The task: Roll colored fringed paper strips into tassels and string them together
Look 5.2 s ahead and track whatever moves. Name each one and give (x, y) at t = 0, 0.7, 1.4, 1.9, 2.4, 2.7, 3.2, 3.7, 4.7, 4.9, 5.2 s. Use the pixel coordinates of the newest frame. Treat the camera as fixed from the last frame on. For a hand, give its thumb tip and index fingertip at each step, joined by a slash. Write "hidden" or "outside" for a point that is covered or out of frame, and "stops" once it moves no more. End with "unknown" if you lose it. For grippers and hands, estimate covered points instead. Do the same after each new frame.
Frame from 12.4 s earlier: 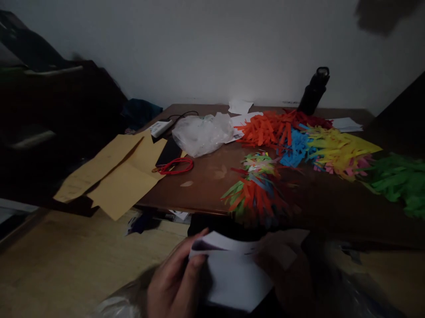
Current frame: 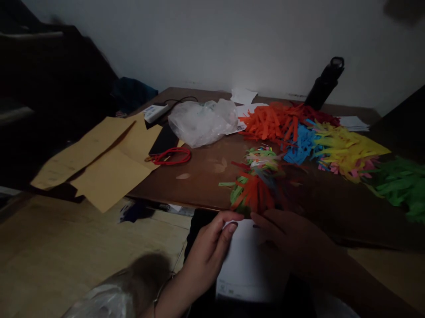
left hand: (233, 224)/(242, 222) (236, 224)/(245, 222) (238, 222)/(246, 220) (240, 222)/(246, 219) (243, 224)/(249, 216) (246, 228)/(248, 216) (250, 234)/(248, 220) (252, 235)/(249, 219) (250, 234)/(249, 213) (249, 232)/(249, 212) (252, 232)/(250, 215)
right hand: (269, 235)/(252, 220) (270, 234)/(250, 217) (268, 231)/(253, 216) (270, 232)/(253, 216) (270, 227)/(254, 213) (267, 226)/(254, 215) (263, 235)/(258, 225) (260, 233)/(260, 227) (267, 230)/(255, 220) (266, 229)/(254, 214) (263, 229)/(259, 224)

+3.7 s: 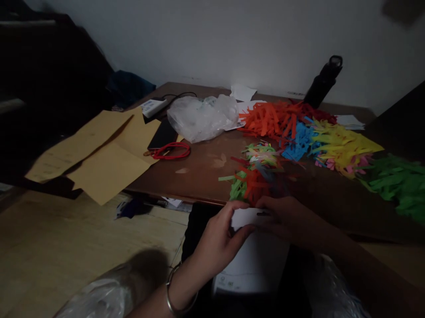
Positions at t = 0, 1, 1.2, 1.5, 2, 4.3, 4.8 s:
white cardboard package with hang slot: (250, 254) (252, 252) (251, 252) (252, 253) (252, 251) (231, 256) (229, 260)
right hand: (258, 225)/(258, 219) (264, 222)/(254, 213) (264, 221)/(253, 207) (261, 221)/(258, 217) (263, 220)/(252, 206) (292, 230)/(304, 230) (291, 234)/(299, 240)

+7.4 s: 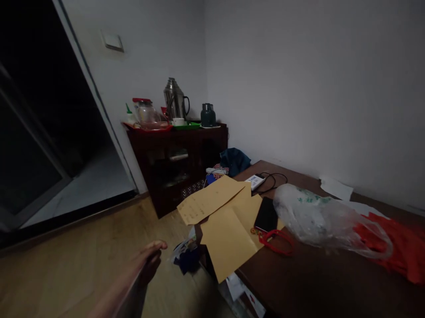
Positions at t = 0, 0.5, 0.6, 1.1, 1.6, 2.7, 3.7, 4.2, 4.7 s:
white cardboard package with hang slot: (136, 299) (201, 295) (202, 297) (208, 307) outside outside outside outside outside
small manila envelope with clear tape: (229, 243) (240, 262) (242, 267) (256, 293) (260, 297) (267, 293) (273, 301) stops
left hand: (164, 243)/(162, 250) (223, 262)/(212, 285) (228, 277)/(215, 304) (221, 285)/(231, 283) (239, 276)/(243, 276) (241, 275)/(245, 295) (209, 300)/(216, 288) outside outside

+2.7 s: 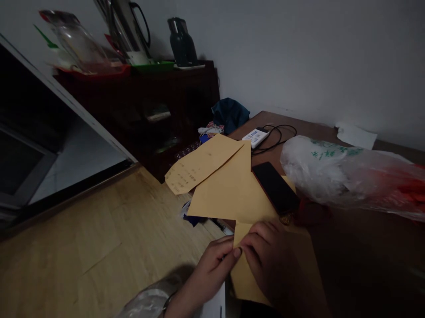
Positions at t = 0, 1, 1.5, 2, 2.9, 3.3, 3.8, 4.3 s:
white cardboard package with hang slot: (214, 305) outside outside outside outside outside hidden outside
small manila envelope with clear tape: (276, 268) (285, 283) stops
left hand: (243, 247)/(248, 266) (198, 305)/(212, 271) outside outside outside outside unknown

